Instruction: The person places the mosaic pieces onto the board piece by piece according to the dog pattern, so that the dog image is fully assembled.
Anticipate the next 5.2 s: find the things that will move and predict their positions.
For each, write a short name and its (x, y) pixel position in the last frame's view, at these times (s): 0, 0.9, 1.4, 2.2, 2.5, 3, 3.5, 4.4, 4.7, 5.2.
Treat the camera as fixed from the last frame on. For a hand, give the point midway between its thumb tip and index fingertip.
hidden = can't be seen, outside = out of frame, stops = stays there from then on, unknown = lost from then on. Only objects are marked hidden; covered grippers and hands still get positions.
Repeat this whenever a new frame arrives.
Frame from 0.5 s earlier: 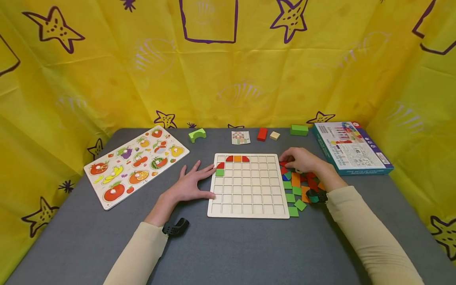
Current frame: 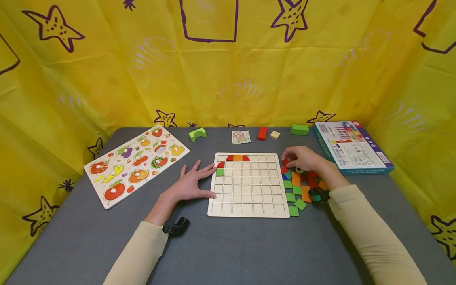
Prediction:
red quarter-circle tile: (285, 162) (282, 159) (276, 159) (258, 162) (247, 163) (234, 172) (225, 176) (218, 179) stops
right hand: (283, 164) (280, 159) (274, 160) (255, 162) (245, 164) (232, 170) (223, 175) (216, 180) (216, 179) (230, 166)

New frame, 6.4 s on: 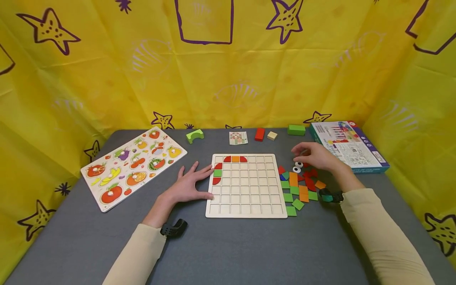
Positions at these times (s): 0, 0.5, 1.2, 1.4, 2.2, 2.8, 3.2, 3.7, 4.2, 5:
round white eye tile: (299, 164) (299, 164) (299, 164) (299, 163) (272, 159) (243, 160) (231, 162) (226, 165) stops
right hand: (292, 157) (300, 159) (297, 164) (297, 164) (270, 160) (240, 160) (229, 162) (224, 164) (229, 161) (263, 156)

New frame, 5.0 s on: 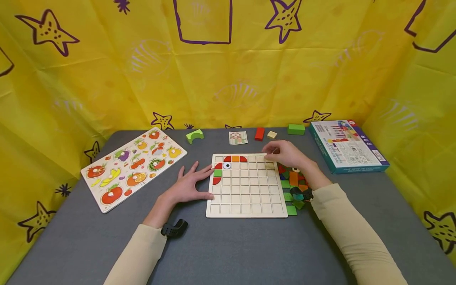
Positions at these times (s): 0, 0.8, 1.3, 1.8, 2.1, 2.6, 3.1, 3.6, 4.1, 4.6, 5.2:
round white eye tile: (296, 169) (296, 169) (295, 168) (294, 166) (285, 162) (267, 160) (251, 163) (243, 164) stops
right hand: (263, 156) (289, 164) (293, 169) (290, 167) (282, 163) (264, 160) (248, 163) (240, 163) (240, 165) (241, 165) (256, 158)

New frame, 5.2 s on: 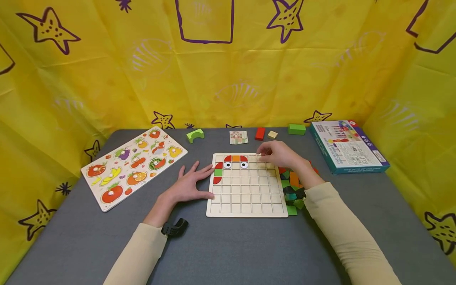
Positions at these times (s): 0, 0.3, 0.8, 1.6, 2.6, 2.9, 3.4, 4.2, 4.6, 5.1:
red quarter-circle tile: (307, 164) (307, 164) (307, 164) (307, 162) (300, 160) (288, 162) (274, 163) (252, 170) (245, 172) (245, 173)
right hand: (257, 158) (275, 155) (297, 158) (305, 165) (297, 162) (286, 162) (271, 163) (246, 168) (240, 170) (239, 171)

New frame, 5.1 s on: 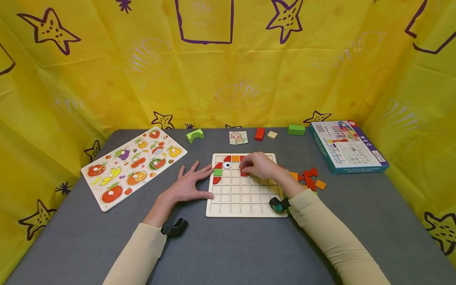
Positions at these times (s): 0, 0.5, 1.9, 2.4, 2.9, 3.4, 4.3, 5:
red quarter-circle tile: (244, 173) (261, 163) (292, 164) stops
red triangle tile: (301, 177) hidden (299, 176) (290, 170) (263, 166) (241, 165) (236, 166) (236, 166)
right hand: (239, 171) (257, 161) (297, 178) (287, 168) (261, 164) (238, 163) (233, 165) (277, 158)

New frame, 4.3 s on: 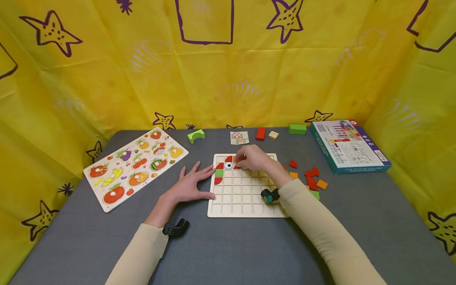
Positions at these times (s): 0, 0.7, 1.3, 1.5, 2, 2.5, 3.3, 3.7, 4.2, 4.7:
red quarter-circle tile: (293, 164) (293, 163) (293, 163) (289, 163) (259, 167) (245, 173) stops
right hand: (234, 165) (278, 158) (290, 163) (285, 160) (257, 164) (241, 170) (261, 165) (282, 165) (280, 170) (277, 162)

